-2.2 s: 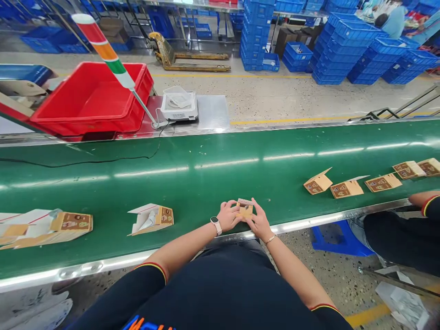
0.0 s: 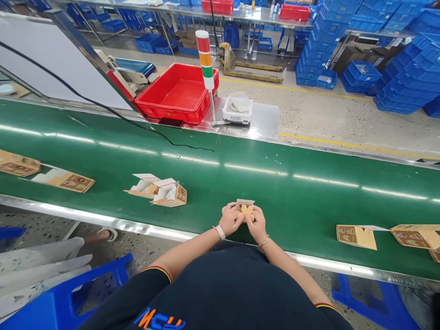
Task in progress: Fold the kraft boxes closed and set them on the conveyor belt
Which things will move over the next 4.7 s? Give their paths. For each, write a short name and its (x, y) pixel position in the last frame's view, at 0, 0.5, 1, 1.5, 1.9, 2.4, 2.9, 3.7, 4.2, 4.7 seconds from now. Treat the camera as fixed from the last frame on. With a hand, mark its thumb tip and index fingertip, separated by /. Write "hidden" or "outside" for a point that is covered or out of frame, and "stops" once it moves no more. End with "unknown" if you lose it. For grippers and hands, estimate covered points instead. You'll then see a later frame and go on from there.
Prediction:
small printed kraft box: (246, 211) (256, 216) (307, 211) outside stops
small printed kraft box: (172, 194) (172, 194) (185, 197) (240, 224) (249, 224) (265, 229) (289, 246) (313, 246) (327, 239) (340, 242)
left hand: (242, 216)/(242, 215) (253, 213)/(250, 206) (203, 200)/(179, 197) (237, 226)/(239, 204) (247, 225)/(242, 208) (249, 225)/(253, 217) (248, 228)/(254, 226) (262, 234)/(260, 228) (276, 235)/(272, 233) unknown
right hand: (245, 214)/(247, 214) (256, 211)/(261, 208) (299, 211)/(304, 211) (263, 228)/(265, 219) (249, 232)/(247, 217) (256, 230)/(254, 222) (250, 235)/(252, 226) (269, 236)/(274, 237) (280, 239)/(280, 234) (290, 238)/(289, 234)

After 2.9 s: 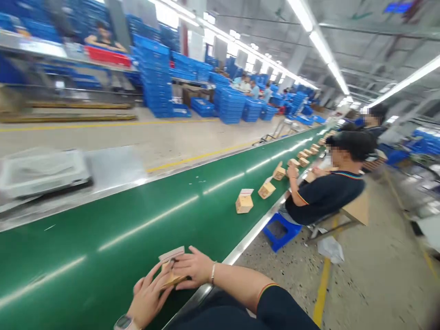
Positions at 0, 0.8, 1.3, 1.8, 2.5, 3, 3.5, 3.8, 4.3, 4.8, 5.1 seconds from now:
small printed kraft box: (173, 270) (194, 254) (204, 243) (213, 235) (221, 223) (227, 220) (233, 214) (236, 212) (242, 208) (254, 205) (257, 204)
left hand: (167, 285)/(174, 274) (187, 272)/(183, 268) (199, 257)/(199, 258) unknown
right hand: (172, 291)/(169, 278) (195, 265)/(200, 260) (205, 256)/(205, 251) (212, 245)/(212, 242) (220, 229)/(220, 228) (224, 223)/(224, 222) (232, 215)/(236, 211) (235, 214)/(238, 212) (240, 206)/(241, 207) (238, 218)/(237, 216) (239, 224)/(239, 222)

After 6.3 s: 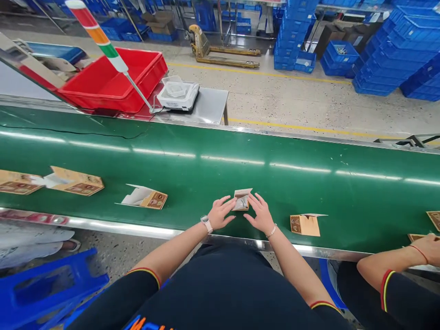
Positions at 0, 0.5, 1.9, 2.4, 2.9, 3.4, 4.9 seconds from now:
small printed kraft box: (241, 201) (248, 199) (152, 193) stops
small printed kraft box: (146, 198) (146, 198) (161, 193) (221, 210) stops
small printed kraft box: (77, 183) (77, 183) (77, 183) (77, 183) (99, 174) (111, 182) (123, 189)
left hand: (233, 216)/(237, 203) (247, 203)/(241, 194) (201, 196)/(198, 191) (201, 198)/(197, 193) (156, 188)/(138, 174) (172, 198)/(165, 189) (153, 202)/(140, 201)
right hand: (244, 215)/(245, 200) (252, 202)/(258, 199) (206, 196)/(212, 198) (214, 203)/(229, 195) (163, 186)/(164, 182) (174, 199)/(175, 182) (185, 198)/(187, 184)

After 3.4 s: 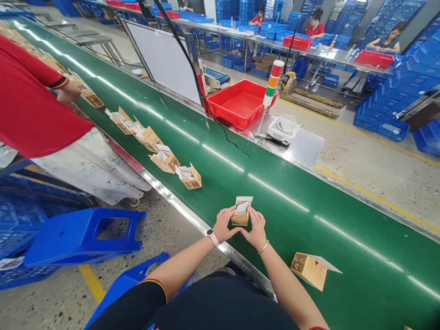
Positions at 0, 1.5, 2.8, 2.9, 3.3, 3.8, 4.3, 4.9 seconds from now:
small printed kraft box: (241, 213) (263, 237) (304, 289) stops
small printed kraft box: (190, 176) (190, 176) (246, 231) (249, 242) (253, 242) (265, 252) (257, 252) (257, 252)
small printed kraft box: (165, 160) (165, 160) (165, 160) (165, 160) (165, 160) (165, 160) (165, 160) (211, 199)
left hand: (240, 227)/(237, 213) (220, 219)/(209, 211) (242, 226)/(239, 222) (244, 230)/(237, 232) (253, 225)/(248, 220) (259, 245)/(258, 235) (208, 213)/(212, 203) (232, 213)/(236, 211)
right hand: (239, 226)/(245, 210) (253, 236)/(265, 224) (247, 227)/(249, 225) (248, 228)/(249, 233) (256, 226)/(261, 227) (270, 244)/(275, 246) (221, 223)/(227, 208) (227, 214)/(231, 215)

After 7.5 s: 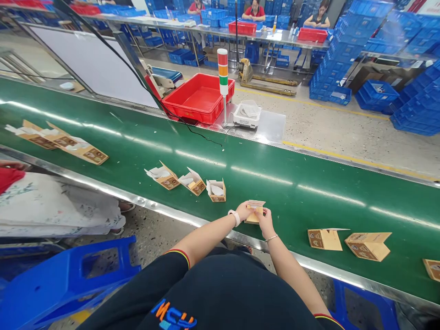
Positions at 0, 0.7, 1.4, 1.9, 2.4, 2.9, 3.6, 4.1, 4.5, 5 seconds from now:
small printed kraft box: (254, 213) (288, 208) stops
small printed kraft box: (217, 191) (239, 196) (249, 208) (250, 206) (260, 197) stops
small printed kraft box: (193, 182) (193, 182) (193, 182) (193, 182) (225, 182) (234, 186) (247, 189) stops
small printed kraft box: (164, 177) (164, 177) (164, 177) (164, 177) (164, 177) (164, 177) (164, 177) (208, 175) (226, 182) (218, 185)
left hand: (257, 209)/(256, 205) (235, 206)/(227, 188) (244, 209)/(243, 206) (255, 208)/(252, 203) (229, 205)/(227, 192) (243, 199)/(242, 196) (237, 219)/(235, 212) (227, 205)/(232, 199) (239, 202)/(237, 192) (214, 199)/(205, 192)
right hand: (256, 209)/(261, 208) (230, 215)/(233, 202) (250, 208)/(253, 213) (254, 208)/(256, 205) (232, 214)/(238, 200) (247, 201)/(250, 200) (243, 212)/(253, 204) (227, 209)/(227, 202) (243, 205)/(248, 209) (243, 217)/(257, 215)

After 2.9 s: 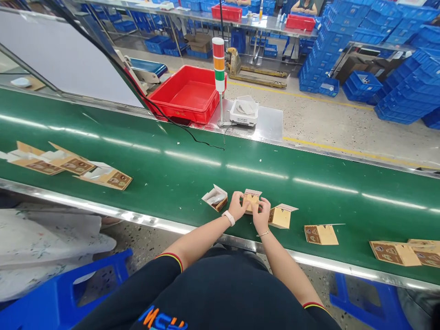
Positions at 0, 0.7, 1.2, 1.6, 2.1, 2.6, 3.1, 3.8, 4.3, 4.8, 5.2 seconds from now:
small printed kraft box: (252, 202) (271, 207) stops
small printed kraft box: (216, 198) (216, 198) (230, 199) (244, 199) (244, 212) stops
small printed kraft box: (109, 177) (109, 177) (109, 177) (109, 177) (109, 177) (118, 173) (157, 200) (208, 209) (202, 211) stops
small printed kraft box: (71, 163) (71, 163) (71, 163) (71, 163) (71, 163) (71, 163) (71, 163) (71, 163) (71, 163) (133, 180) (188, 201)
left hand: (248, 202)/(246, 199) (244, 223)/(240, 215) (233, 210)/(236, 204) (244, 206)/(240, 194) (218, 204)/(207, 197) (185, 189)/(169, 184) (206, 218)/(210, 207) (227, 209)/(229, 205) (181, 188)/(162, 185) (194, 189)/(179, 180) (207, 212)/(207, 203)
right hand: (252, 204)/(254, 202) (250, 216)/(259, 207) (232, 214)/(232, 206) (248, 208)/(254, 211) (251, 221)/(264, 218) (211, 217)/(213, 207) (202, 222)/(205, 208) (232, 213)/(238, 210) (237, 230)/(249, 222) (211, 224)/(210, 212) (207, 213)/(206, 206)

